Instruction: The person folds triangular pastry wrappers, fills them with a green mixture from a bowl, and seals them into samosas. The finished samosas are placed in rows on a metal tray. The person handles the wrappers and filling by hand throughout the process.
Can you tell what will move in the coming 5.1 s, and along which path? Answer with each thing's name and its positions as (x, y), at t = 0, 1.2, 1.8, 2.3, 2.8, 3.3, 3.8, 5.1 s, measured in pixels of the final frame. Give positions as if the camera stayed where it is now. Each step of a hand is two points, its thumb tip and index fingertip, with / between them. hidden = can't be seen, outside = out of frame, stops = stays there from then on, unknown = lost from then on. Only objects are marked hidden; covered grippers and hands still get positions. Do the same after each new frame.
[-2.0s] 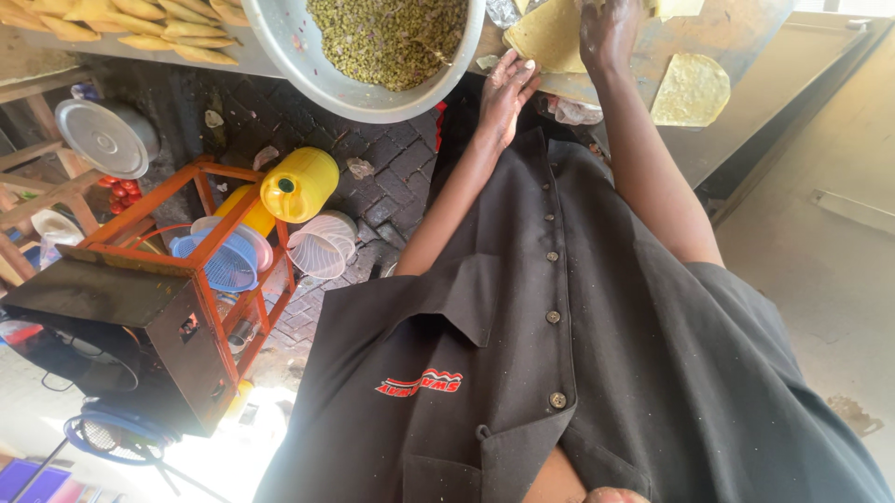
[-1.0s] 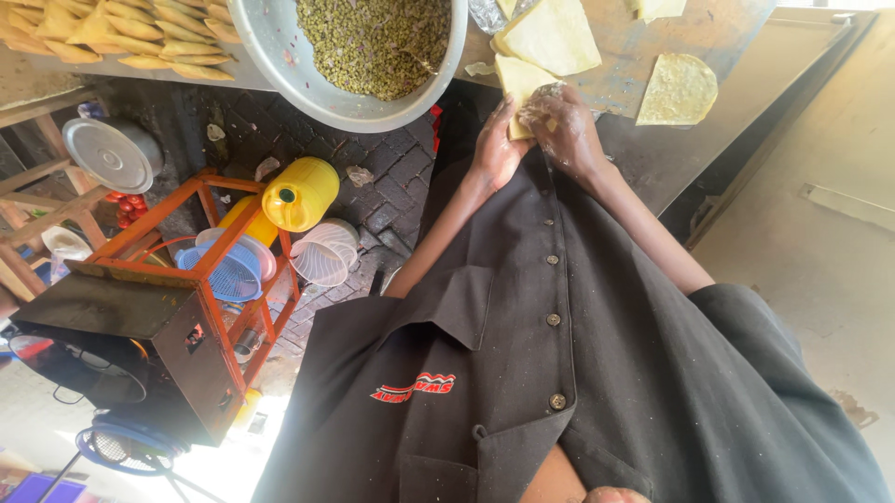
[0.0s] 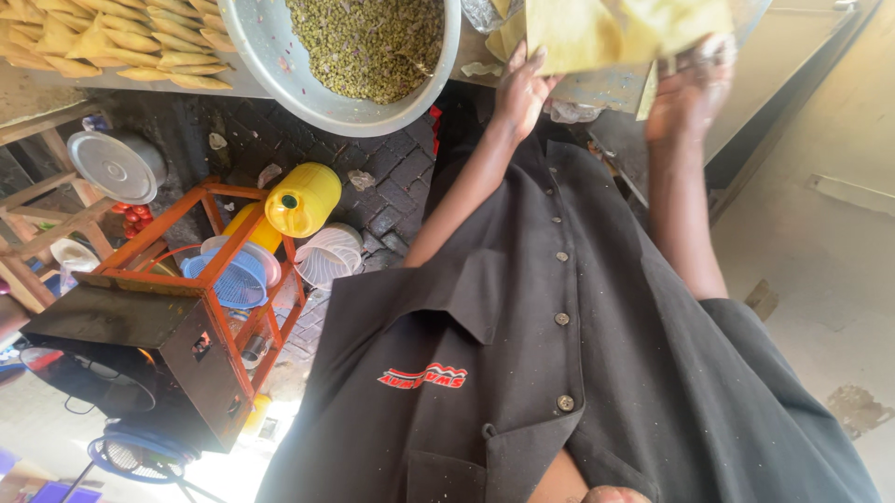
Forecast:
pale yellow pastry wrapper: (601, 31) (546, 65) (541, 27) (552, 36) (552, 32) (547, 34) (548, 30) (559, 40)
left hand: (537, 55)/(530, 35) (507, 52)/(505, 32) (534, 75)/(549, 57) (544, 83)/(548, 58) (520, 59)/(531, 38) (518, 66)/(527, 66) (513, 58)/(521, 62) (540, 31)/(546, 11)
right hand: (691, 46)/(709, 27) (579, 64)/(592, 41) (579, 63)/(554, 26) unknown

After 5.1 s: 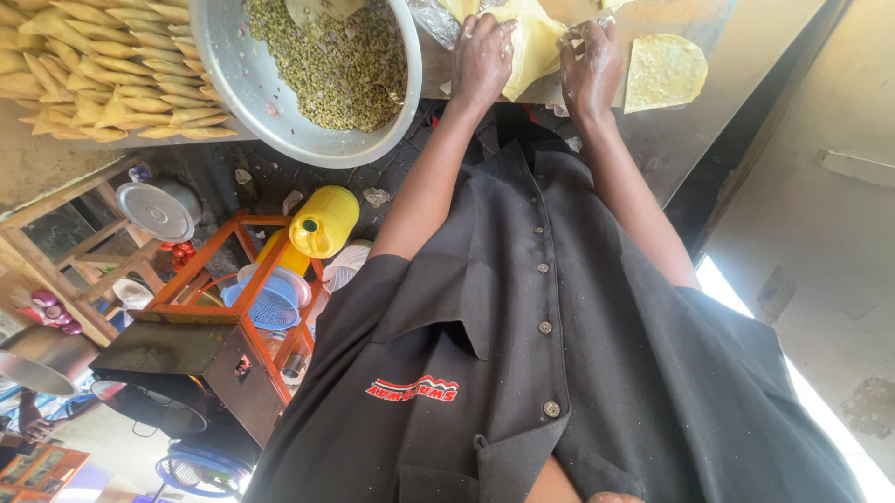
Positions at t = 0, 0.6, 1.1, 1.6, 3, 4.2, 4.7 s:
pale yellow pastry wrapper: (529, 46) (533, 47) (517, 44) (514, 36) (489, 124) (498, 40) (509, 46)
left hand: (508, 40)/(512, 21) (513, 18)/(505, 17) (487, 70)/(487, 63) (549, 66)/(547, 53) (465, 117)/(469, 113) (502, 90)/(510, 79) (503, 88)/(504, 81)
right hand: (565, 46)/(572, 41) (534, 79)/(547, 63) (590, 40)/(596, 27) (577, 55)/(572, 54) (502, 130)/(495, 91) (532, 69)/(504, 40) unknown

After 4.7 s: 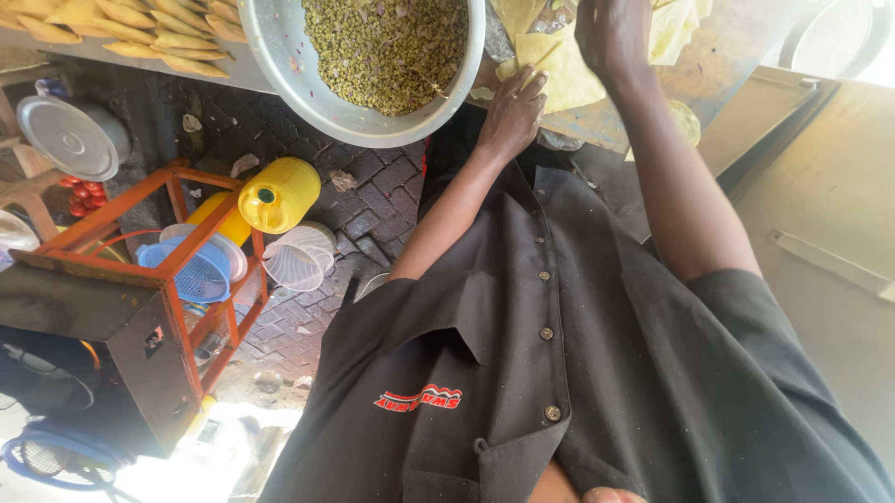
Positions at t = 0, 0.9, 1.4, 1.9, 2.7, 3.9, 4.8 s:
pale yellow pastry wrapper: (557, 67) (555, 63) (552, 60) (553, 63) (558, 70) (546, 131) (443, 102)
left hand: (540, 105)/(541, 99) (522, 92)/(535, 80) (524, 84)/(525, 92) (525, 82)/(536, 66) (551, 44)/(539, 41) (523, 113)/(544, 76) (406, 111)/(418, 58)

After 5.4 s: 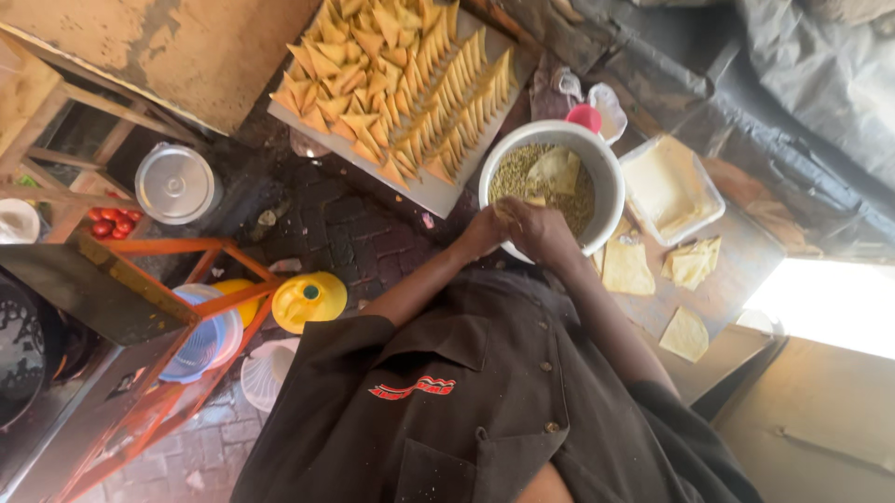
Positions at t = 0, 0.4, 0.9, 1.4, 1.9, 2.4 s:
pale yellow pastry wrapper: (515, 200) (449, 164) (401, 200) (451, 206) (526, 205) (559, 178)
metal spoon: hidden (540, 201) (511, 201) (514, 229) (558, 200) (577, 200)
left hand: (522, 228)/(525, 215) (484, 180)/(463, 163) (446, 203)/(427, 198) (474, 216)/(455, 200) (546, 221)/(531, 197) (573, 197)/(564, 174)
right hand: (509, 225)/(502, 202) (541, 213)/(546, 204) (538, 208)/(524, 198) (532, 232)/(514, 226) (593, 224)/(579, 208) (612, 230)/(596, 215)

